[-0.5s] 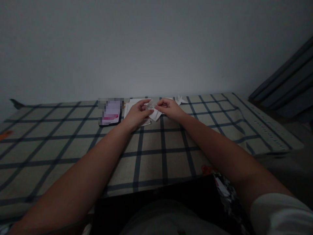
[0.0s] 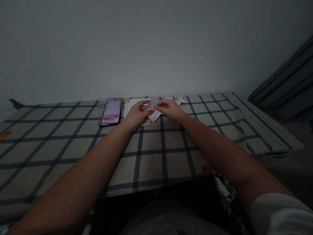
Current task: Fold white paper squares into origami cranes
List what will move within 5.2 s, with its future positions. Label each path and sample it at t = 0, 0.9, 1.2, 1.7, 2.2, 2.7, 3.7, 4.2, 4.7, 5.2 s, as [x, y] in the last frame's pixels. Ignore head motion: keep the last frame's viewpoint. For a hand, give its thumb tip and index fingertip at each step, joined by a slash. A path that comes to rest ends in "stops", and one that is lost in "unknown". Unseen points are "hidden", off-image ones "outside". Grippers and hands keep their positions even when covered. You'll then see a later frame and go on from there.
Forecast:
left hand: [156, 112]/[153, 102] [156, 111]/[153, 103] [154, 109]/[151, 101] [155, 110]/[152, 102] [154, 108]/[150, 99] [154, 108]/[150, 99] [153, 109]/[148, 99] stops
right hand: [153, 108]/[156, 108] [153, 109]/[155, 108] [153, 107]/[153, 104] [153, 110]/[156, 114] stops

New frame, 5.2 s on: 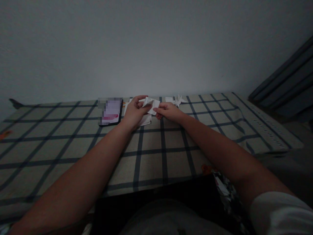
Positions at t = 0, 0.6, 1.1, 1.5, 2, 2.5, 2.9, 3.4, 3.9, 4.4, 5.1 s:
partly folded white origami paper: [152, 106] [152, 105] [152, 105] [151, 105] [150, 105] [153, 111] [154, 113] stops
left hand: [154, 107]/[147, 98] [153, 107]/[147, 97] [153, 107]/[147, 97] [153, 107]/[146, 97] [151, 105]/[144, 96] [155, 112]/[153, 105] [154, 107]/[152, 106] [155, 107]/[153, 109] [155, 106]/[152, 108] [152, 104]/[150, 104] [155, 108]/[152, 111]

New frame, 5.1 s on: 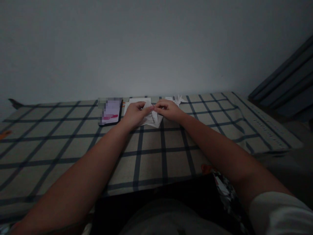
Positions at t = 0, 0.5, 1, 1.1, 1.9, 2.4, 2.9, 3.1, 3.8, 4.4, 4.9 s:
partly folded white origami paper: [154, 116] [153, 115] [152, 116] [152, 116] [153, 111] [153, 107] [152, 109] [152, 110] [153, 111] [152, 110] [151, 108]
left hand: [155, 108]/[152, 111] [153, 105]/[151, 107] [149, 101]/[149, 106] [148, 101]/[149, 105] [152, 104]/[151, 103] [153, 106]/[151, 102] [154, 106]/[151, 106] [155, 108]/[152, 107] [155, 108]/[151, 107] [154, 107]/[150, 105] [152, 106]/[147, 103]
right hand: [153, 109]/[155, 112] [153, 109]/[154, 111] [152, 110]/[154, 112] [152, 110]/[153, 112] [153, 107]/[151, 108] [156, 103]/[155, 102] [154, 106]/[152, 103] [155, 107]/[153, 104] [153, 110]/[152, 104] [153, 112]/[150, 102] [153, 116]/[149, 100]

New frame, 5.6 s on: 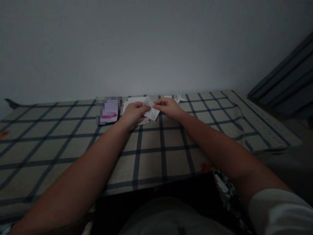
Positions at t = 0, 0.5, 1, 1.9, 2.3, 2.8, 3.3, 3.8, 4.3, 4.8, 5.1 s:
left hand: [152, 108]/[150, 108] [146, 97]/[151, 100] [153, 105]/[153, 105] [148, 100]/[151, 102] [152, 104]/[152, 103] [153, 106]/[153, 106] [153, 106]/[153, 106] [152, 106]/[151, 106] stops
right hand: [152, 107]/[154, 107] [153, 103]/[158, 103] [154, 103]/[159, 103] [154, 101]/[160, 101] [154, 102]/[160, 102] [154, 103]/[158, 103] [152, 106]/[157, 107] [152, 109]/[156, 110] [153, 105]/[157, 110] [151, 106]/[156, 110] [151, 108]/[154, 110]

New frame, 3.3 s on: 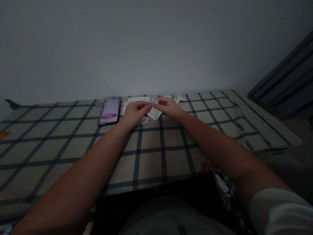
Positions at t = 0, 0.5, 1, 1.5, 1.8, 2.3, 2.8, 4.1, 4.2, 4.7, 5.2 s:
left hand: [153, 106]/[153, 106] [152, 106]/[151, 106] [151, 105]/[150, 106] [150, 105]/[150, 106] [151, 105]/[150, 107] [153, 105]/[150, 106] [152, 104]/[151, 104] [152, 104]/[151, 103] [151, 103]/[150, 103] [153, 104]/[151, 105] [152, 103]/[151, 98]
right hand: [152, 106]/[157, 107] [152, 109]/[156, 110] [153, 105]/[157, 110] [151, 106]/[156, 109] [151, 108]/[154, 110] [151, 110]/[156, 112] [151, 110]/[157, 112] [151, 112]/[154, 113] [151, 112]/[154, 113] [151, 112]/[156, 113] [153, 105]/[155, 107]

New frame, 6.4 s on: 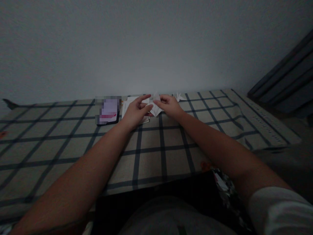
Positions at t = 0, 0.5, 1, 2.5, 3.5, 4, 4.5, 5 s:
left hand: [154, 107]/[151, 96] [153, 108]/[151, 96] [154, 108]/[153, 99] [154, 105]/[151, 104] [156, 109]/[153, 99] [157, 111]/[153, 97] [156, 111]/[153, 97] [157, 113]/[153, 97]

